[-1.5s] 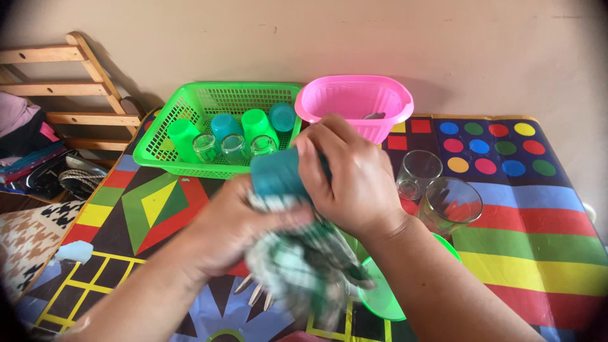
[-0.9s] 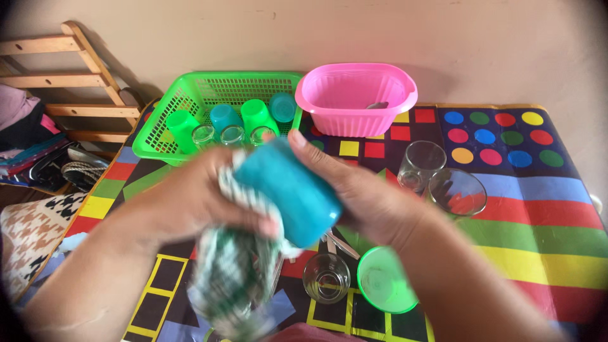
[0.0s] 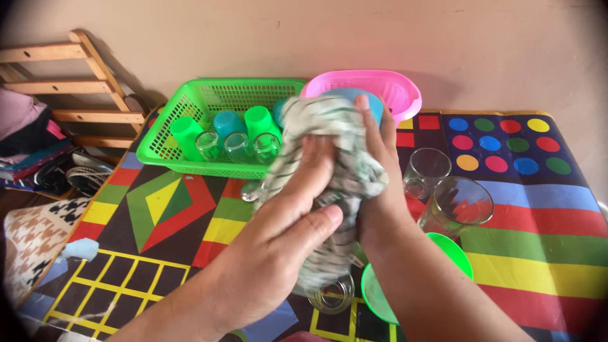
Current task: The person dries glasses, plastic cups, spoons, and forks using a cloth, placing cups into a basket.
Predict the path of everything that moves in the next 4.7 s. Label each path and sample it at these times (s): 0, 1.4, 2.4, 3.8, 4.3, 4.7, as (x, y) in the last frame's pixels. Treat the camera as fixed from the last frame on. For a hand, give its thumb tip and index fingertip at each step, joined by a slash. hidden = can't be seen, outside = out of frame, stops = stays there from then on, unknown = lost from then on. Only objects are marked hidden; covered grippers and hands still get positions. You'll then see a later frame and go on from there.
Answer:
blue plastic cup: (350, 109) (331, 167) (322, 164) (302, 166) (278, 174) (319, 124)
green and white checked cloth: (323, 181) (286, 233) (295, 212) (280, 255) (235, 222) (281, 164)
left hand: (337, 201)/(319, 133) (301, 196)/(296, 178) (304, 209)/(304, 152) (303, 180)/(305, 169) (251, 139)/(254, 123) (300, 166)/(305, 128)
right hand: (365, 103)/(359, 98) (349, 128)/(324, 131) (344, 117)/(313, 150) (336, 128)/(327, 137) (292, 148)/(275, 144) (301, 131)/(336, 97)

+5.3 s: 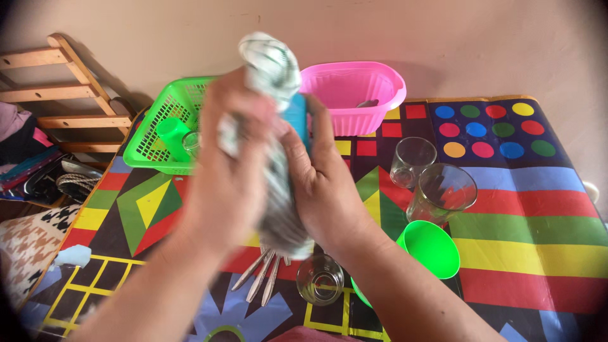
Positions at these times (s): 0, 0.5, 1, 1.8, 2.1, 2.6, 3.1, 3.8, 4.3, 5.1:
blue plastic cup: (295, 125) (274, 180) (286, 172) (281, 142) (283, 155) (280, 162) (305, 159) (296, 156) (290, 139) (293, 151)
green and white checked cloth: (271, 152) (237, 225) (248, 231) (279, 209) (275, 222) (278, 247) (296, 235) (298, 217) (297, 223) (314, 226)
left hand: (272, 112)/(270, 106) (260, 206)/(275, 183) (284, 197)/(289, 174) (255, 150)/(256, 142) (284, 194)/(290, 175) (280, 203)/(285, 175) (297, 193)/(307, 171) (301, 185)/(287, 153) (283, 158)/(285, 146) (310, 193)/(319, 163)
right hand: (281, 134)/(293, 98) (266, 174)/(272, 121) (285, 151)/(276, 119) (298, 112)/(294, 109) (294, 141)/(290, 126) (281, 159)/(285, 129) (310, 149)/(318, 141) (320, 123)/(303, 148) (311, 119)/(311, 118) (324, 119)/(322, 120)

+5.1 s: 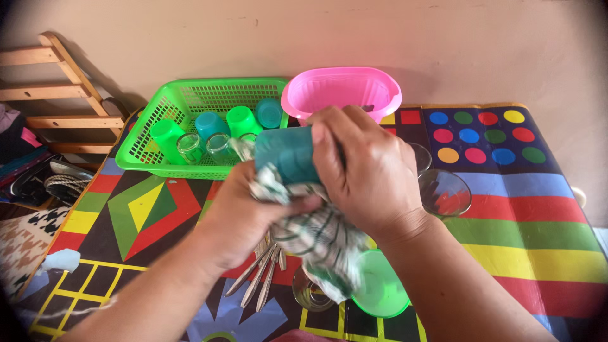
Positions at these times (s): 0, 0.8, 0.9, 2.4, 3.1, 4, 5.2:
blue plastic cup: (293, 157) (310, 142) (322, 158) (322, 149) (309, 235) (312, 184) (304, 188)
green and white checked cloth: (313, 233) (332, 221) (321, 225) (296, 185) (273, 213) (277, 197) (257, 245)
left hand: (309, 199)/(319, 169) (306, 167)/(311, 155) (320, 197)/(327, 174) (308, 130)/(308, 136) (302, 198)/(301, 187) (296, 151)/(304, 140) (277, 181)/(282, 172)
right hand: (325, 125)/(322, 125) (332, 117)/(322, 116) (344, 114)/(326, 125) (309, 183)/(300, 172) (319, 201)/(311, 213) (309, 170)/(303, 157) (290, 176)/(281, 122)

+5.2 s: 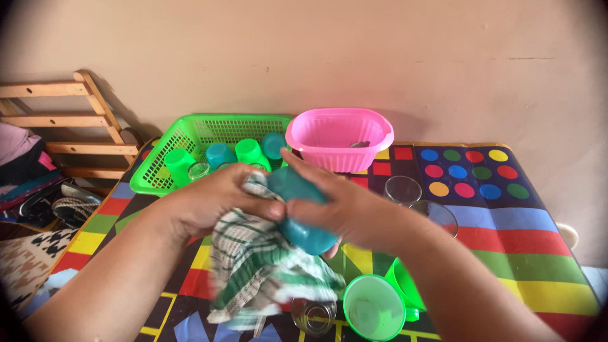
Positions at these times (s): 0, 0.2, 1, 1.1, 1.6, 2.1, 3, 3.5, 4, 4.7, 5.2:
blue plastic cup: (302, 209) (292, 182) (304, 163) (315, 156) (297, 158) (302, 165) (333, 154) (304, 209) (309, 217) (294, 165) (295, 185)
green and white checked cloth: (257, 261) (242, 245) (287, 230) (287, 206) (284, 238) (281, 196) (287, 177) (250, 251) (266, 273) (277, 247) (274, 277)
left hand: (278, 202)/(282, 195) (268, 161)/(287, 168) (263, 162)/(279, 154) (274, 175)/(295, 168) (268, 178)/(279, 180) (257, 133)/(297, 159) (323, 203)/(315, 157) (277, 230)/(287, 213) (298, 259)/(304, 245) (274, 174)/(274, 173) (296, 218)/(298, 192)
right hand: (291, 197)/(285, 151) (281, 211)/(277, 131) (289, 153)/(322, 135) (292, 154)/(326, 130) (273, 184)/(292, 160) (291, 184)/(316, 136) (350, 121)/(335, 129) (311, 155)/(286, 165) (292, 178)/(289, 172) (315, 134)/(302, 146) (320, 152)/(303, 157)

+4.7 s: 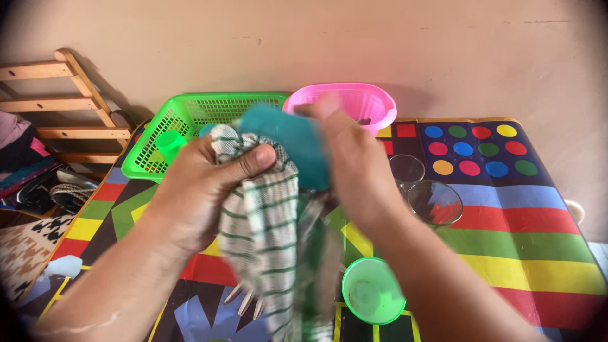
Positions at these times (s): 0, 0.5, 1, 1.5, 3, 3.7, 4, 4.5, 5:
blue plastic cup: (287, 145) (288, 166) (295, 167) (283, 167) (302, 156) (267, 178) (259, 225) (253, 238) (257, 245)
green and white checked cloth: (271, 233) (268, 264) (280, 266) (278, 270) (221, 180) (240, 221) (233, 226) (235, 233) (231, 237)
left hand: (266, 155)/(267, 154) (290, 202)/(292, 174) (293, 200)/(290, 169) (290, 205)/(294, 180) (286, 175)/(279, 139) (249, 130)/(263, 134) (249, 164)/(251, 164) (268, 186)/(263, 183) (270, 209)/(246, 206)
right hand: (309, 110)/(296, 124) (314, 131)/(298, 137) (303, 153)/(307, 139) (288, 161)/(296, 134) (283, 162)/(284, 147) (260, 187)/(251, 190) (259, 195)/(248, 193) (256, 206)/(248, 207) (261, 218)/(249, 221)

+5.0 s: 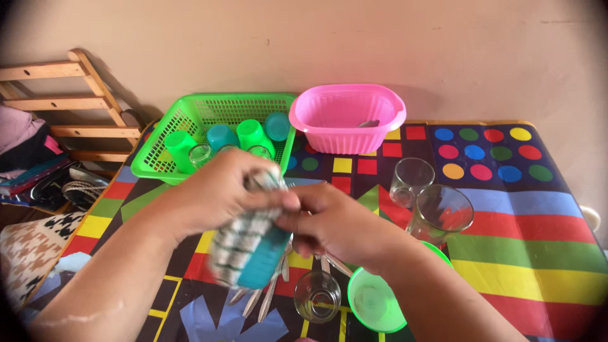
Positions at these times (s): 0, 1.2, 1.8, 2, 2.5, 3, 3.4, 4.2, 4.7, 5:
blue plastic cup: (266, 247) (239, 210) (318, 201) (309, 217) (305, 218) (278, 225) (275, 179) (278, 181) (213, 145) (195, 103)
green and white checked cloth: (239, 237) (209, 262) (259, 215) (279, 241) (271, 237) (249, 212) (250, 228) (251, 243) (222, 207) (216, 170)
left hand: (279, 210)/(254, 207) (260, 153)/(270, 177) (268, 182)/(265, 165) (302, 216)/(287, 209) (291, 219)/(290, 200) (277, 182)/(275, 178) (250, 138)/(277, 139) (272, 216)/(241, 155) (224, 157)/(187, 140) (204, 115)/(165, 102)
right hand: (271, 220)/(259, 222) (291, 194)/(264, 199) (324, 166)/(285, 177) (317, 160)/(295, 172) (312, 160)/(286, 177) (328, 156)/(282, 179) (291, 130)/(295, 128) (307, 150)/(293, 165) (294, 124)/(289, 148) (303, 100)/(308, 125)

